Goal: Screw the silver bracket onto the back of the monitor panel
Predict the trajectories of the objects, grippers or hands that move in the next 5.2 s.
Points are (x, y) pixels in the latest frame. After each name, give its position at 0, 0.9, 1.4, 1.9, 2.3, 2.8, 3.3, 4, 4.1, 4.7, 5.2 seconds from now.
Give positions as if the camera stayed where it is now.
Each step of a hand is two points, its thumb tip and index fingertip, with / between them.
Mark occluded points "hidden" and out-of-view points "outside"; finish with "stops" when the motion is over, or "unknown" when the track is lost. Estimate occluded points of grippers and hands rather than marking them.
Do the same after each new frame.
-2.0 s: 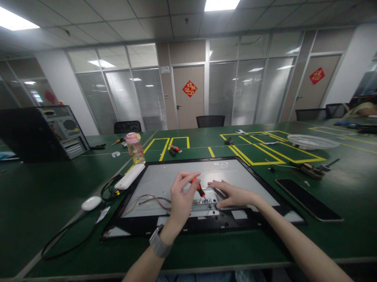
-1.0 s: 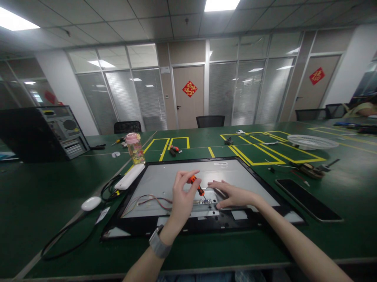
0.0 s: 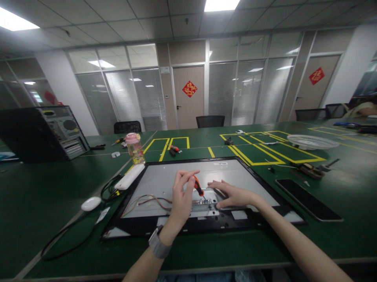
left hand: (192, 177)/(198, 172) (199, 180)/(200, 174) (198, 180)/(199, 173) (198, 180)/(198, 176) (195, 179)/(196, 172) (197, 178)/(195, 170) (196, 179)/(196, 169) (194, 180)/(197, 169) (194, 179)/(195, 167) (200, 182)/(201, 172) (194, 178)/(199, 172)

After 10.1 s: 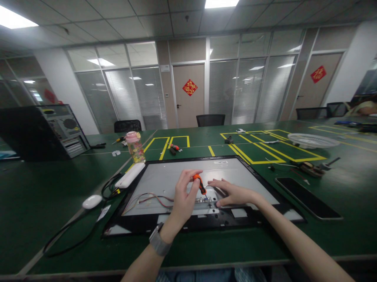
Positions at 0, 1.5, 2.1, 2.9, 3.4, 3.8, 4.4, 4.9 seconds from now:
orange and black screwdriver: (202, 188) (197, 186) (195, 185) (188, 181) stops
left hand: (198, 180)/(201, 173) (191, 175)/(195, 166) (192, 175)/(179, 162) (189, 176)/(188, 168) (181, 172)/(188, 167) (192, 175)/(193, 170) (190, 175)/(190, 169) (189, 175)/(191, 168)

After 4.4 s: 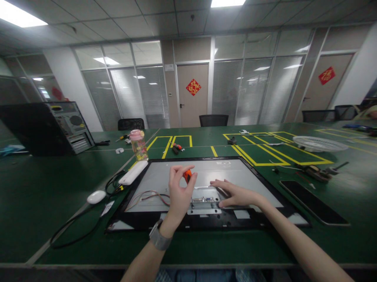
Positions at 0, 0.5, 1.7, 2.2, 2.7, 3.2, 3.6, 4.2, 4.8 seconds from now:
left hand: (194, 174)/(193, 168) (192, 174)/(194, 167) (190, 174)/(195, 166) (187, 172)/(191, 166) stops

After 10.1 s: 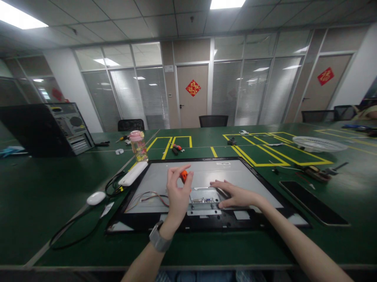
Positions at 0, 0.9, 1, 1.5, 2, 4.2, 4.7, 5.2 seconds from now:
left hand: (190, 173)/(190, 167) (185, 172)/(187, 165) (191, 173)/(190, 167) (189, 172)/(188, 164) (188, 172)/(189, 166) (182, 172)/(189, 168) unknown

